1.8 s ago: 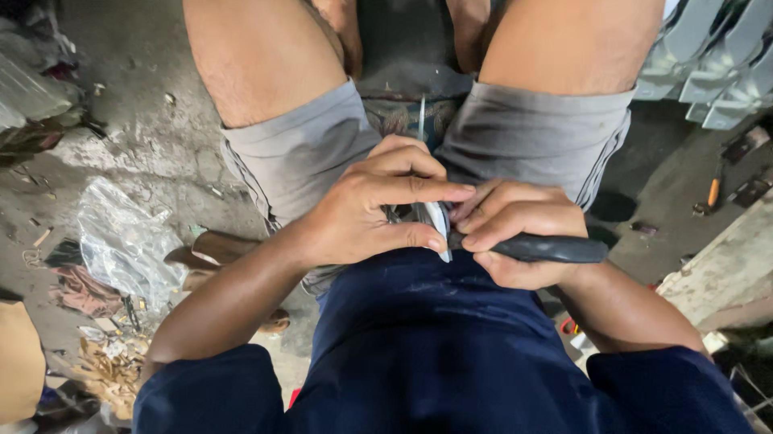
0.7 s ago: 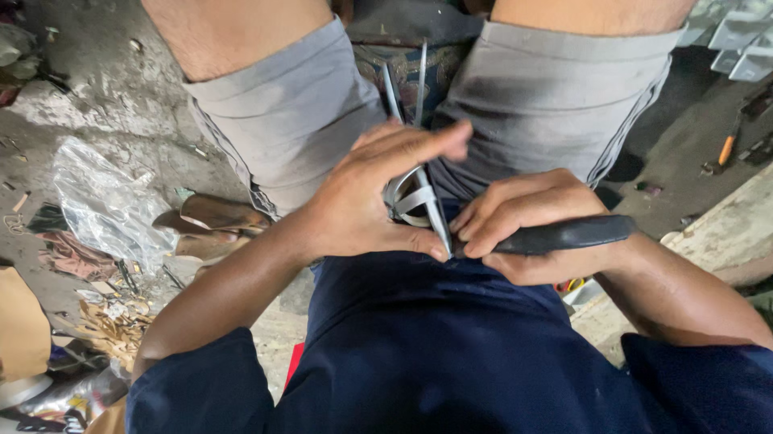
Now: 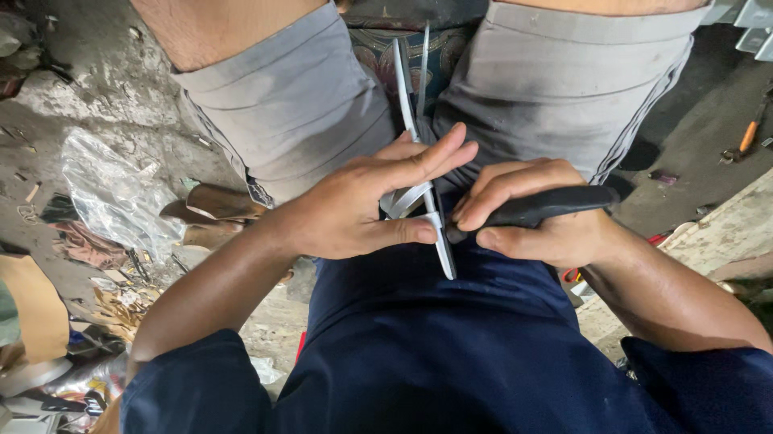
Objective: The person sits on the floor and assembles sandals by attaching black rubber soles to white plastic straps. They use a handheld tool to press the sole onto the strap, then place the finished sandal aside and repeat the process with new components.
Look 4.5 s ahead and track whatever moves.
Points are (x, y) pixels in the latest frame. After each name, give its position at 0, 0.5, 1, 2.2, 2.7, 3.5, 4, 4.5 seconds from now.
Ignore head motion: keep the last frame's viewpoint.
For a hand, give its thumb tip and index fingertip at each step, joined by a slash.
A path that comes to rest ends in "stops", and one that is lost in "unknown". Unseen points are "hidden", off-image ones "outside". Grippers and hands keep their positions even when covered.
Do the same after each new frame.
black-handled hammer: (537, 209) (545, 218) (550, 236) (563, 250) (562, 232) (559, 218) (570, 195) hidden
white strappy sandal with black sole: (420, 163) (446, 162) (411, 137) (440, 139) (473, 144) (477, 183) (488, 182) (677, 73)
left hand: (435, 248)/(456, 131) (458, 196)/(451, 106) (433, 241)/(445, 96) (425, 240)/(458, 177) (445, 246)/(484, 188) (430, 215)/(418, 93) (438, 214)/(435, 111) (506, 185)/(667, 148)
right hand: (482, 239)/(467, 227) (474, 221)/(490, 175) (487, 247)/(484, 229) (497, 272)/(493, 257) (493, 265)/(483, 251) (480, 233)/(476, 217) (491, 228)/(474, 213) (572, 230)/(570, 175)

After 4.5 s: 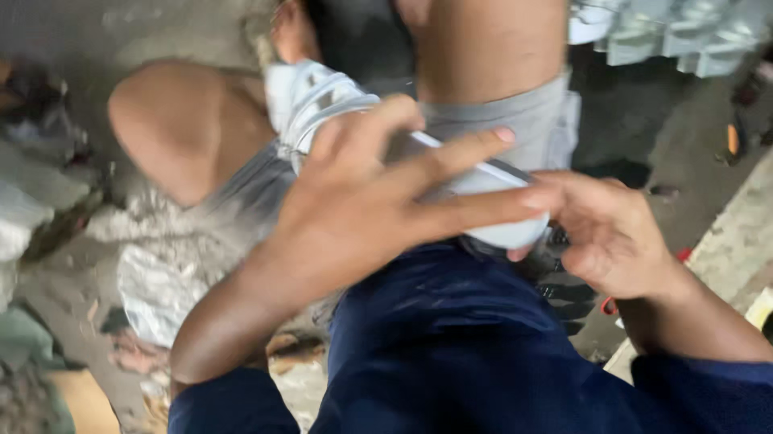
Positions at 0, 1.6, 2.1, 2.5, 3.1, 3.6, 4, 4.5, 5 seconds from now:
white strappy sandal with black sole: (417, 151) (530, 21) outside stops
left hand: (446, 215)/(522, 176) (134, 111)/(135, 105) (138, 100)/(135, 95) (152, 98)/(148, 91) (189, 68)/(167, 54) outside outside outside outside
right hand: (527, 246)/(515, 197) (511, 35)/(543, 6) unknown

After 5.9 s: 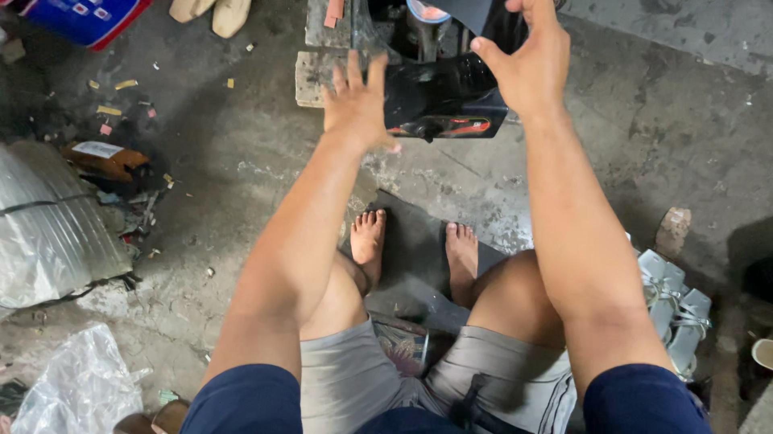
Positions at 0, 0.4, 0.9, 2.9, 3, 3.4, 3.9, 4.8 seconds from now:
black rubber sole: (469, 12) (470, 7) (459, 73) (508, 356) stops
white sandal upper with tan underside: hidden hidden hidden hidden hidden (595, 276) (513, 302) (467, 377)
left hand: (390, 134)/(377, 48) (397, 128)/(403, 57) (421, 124)/(409, 88) (345, 248)/(347, 231) (367, 251)/(372, 232) (521, 314)/(526, 273) (452, 323)/(440, 310) (452, 338)/(539, 410)
right hand: (476, 48)/(510, 6) (481, 42)/outside (502, 101)/(533, 44) unknown

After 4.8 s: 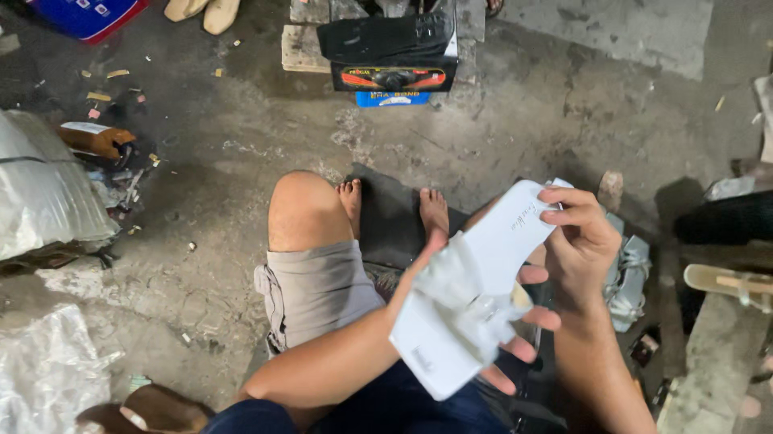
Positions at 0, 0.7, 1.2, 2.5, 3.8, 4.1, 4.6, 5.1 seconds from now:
black rubber sole: (508, 277) (508, 277) (508, 277) (508, 277) (512, 334) (574, 304) (573, 305) (494, 324)
white sandal upper with tan underside: (477, 283) (483, 89) outside (509, 69) (470, 290) (458, 272) (456, 274) (473, 273)
left hand: (463, 238)/(544, 289) (498, 139)/(478, 82) (523, 167)/(497, 145) (461, 50)/(412, 27) (454, 261)/(458, 220) (476, 291)/(437, 224) (488, 306)/(443, 252) (459, 269)/(460, 213)
right hand: (546, 221)/(549, 220) (529, 158)/(527, 134) outside (561, 73)/(550, 64) (541, 316)/(540, 284) (598, 290)/(599, 266) (603, 291)/(605, 270) (520, 297)/(529, 273)

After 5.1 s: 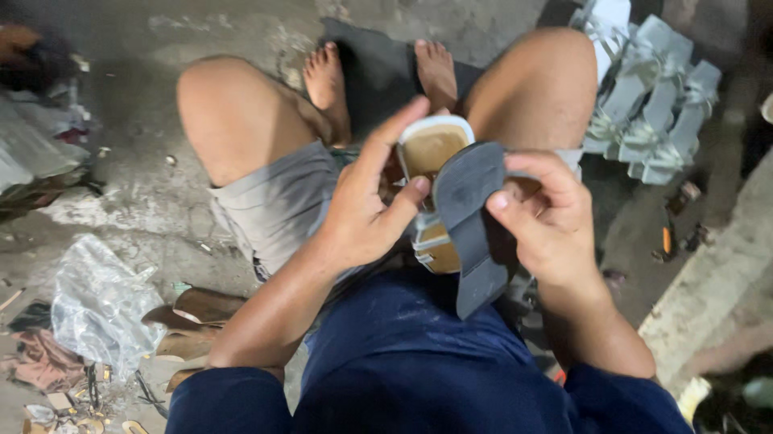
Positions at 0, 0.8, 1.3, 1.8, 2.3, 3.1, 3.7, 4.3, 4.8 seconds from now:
black rubber sole: (471, 227) (440, 241) (432, 237) (500, 186) (481, 200) (468, 202) (467, 216) (465, 205) (447, 192)
white sandal upper with tan underside: (429, 187) (412, 235) (407, 237) (477, 151) (455, 169) (458, 166) (461, 184) (473, 159) (451, 135)
left hand: (413, 182)/(405, 106) (391, 195)/(417, 138) (397, 186)/(398, 145) (386, 235)/(371, 187) (456, 231)/(458, 230) (448, 201)/(431, 172) (450, 210)/(445, 177) (444, 169)/(441, 150) (405, 159)/(398, 131)
right hand: (497, 199)/(509, 168) (465, 205)/(475, 170) (445, 217)/(462, 176) (557, 173)/(576, 156) (502, 176)/(522, 143) (514, 166)/(517, 158) (510, 189)/(513, 174) (503, 174)/(521, 161) (501, 190)/(530, 142)

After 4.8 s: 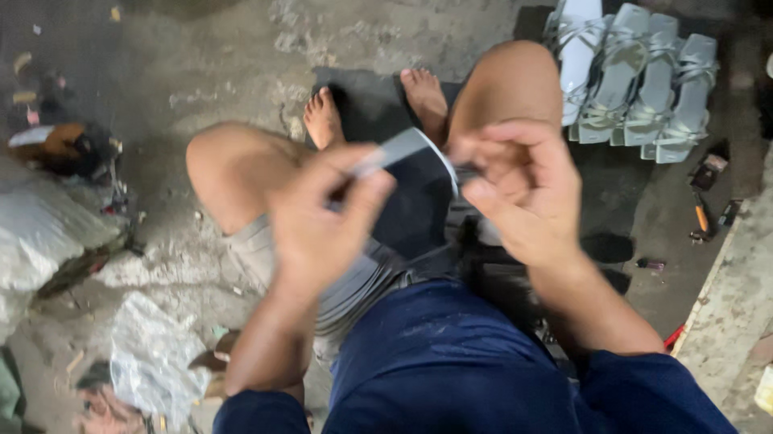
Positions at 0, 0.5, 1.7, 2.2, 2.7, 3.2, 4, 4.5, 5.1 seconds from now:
black rubber sole: (413, 205) (430, 177) (444, 171) (450, 175) (474, 174) (530, 263) (457, 212) (434, 187) (438, 191)
white sandal upper with tan underside: (408, 151) (431, 202) (454, 185) (454, 189) (479, 186) (531, 301) (452, 261) (414, 245) (426, 241)
left hand: (370, 179)/(359, 155) (389, 208)/(361, 168) (446, 197)/(446, 179) (440, 196)/(436, 179) (449, 194)/(446, 175) (520, 297)/(523, 278) (425, 315)/(403, 275) (418, 271)/(394, 241) (416, 263)/(396, 244)
right hand: (465, 195)/(486, 144) (485, 197)/(490, 172) (486, 190)/(488, 171) (511, 186)/(501, 172) (548, 183)/(533, 167) (599, 378)/(585, 312) (445, 309)/(431, 265) (411, 250)/(410, 225) (422, 236)/(423, 221)

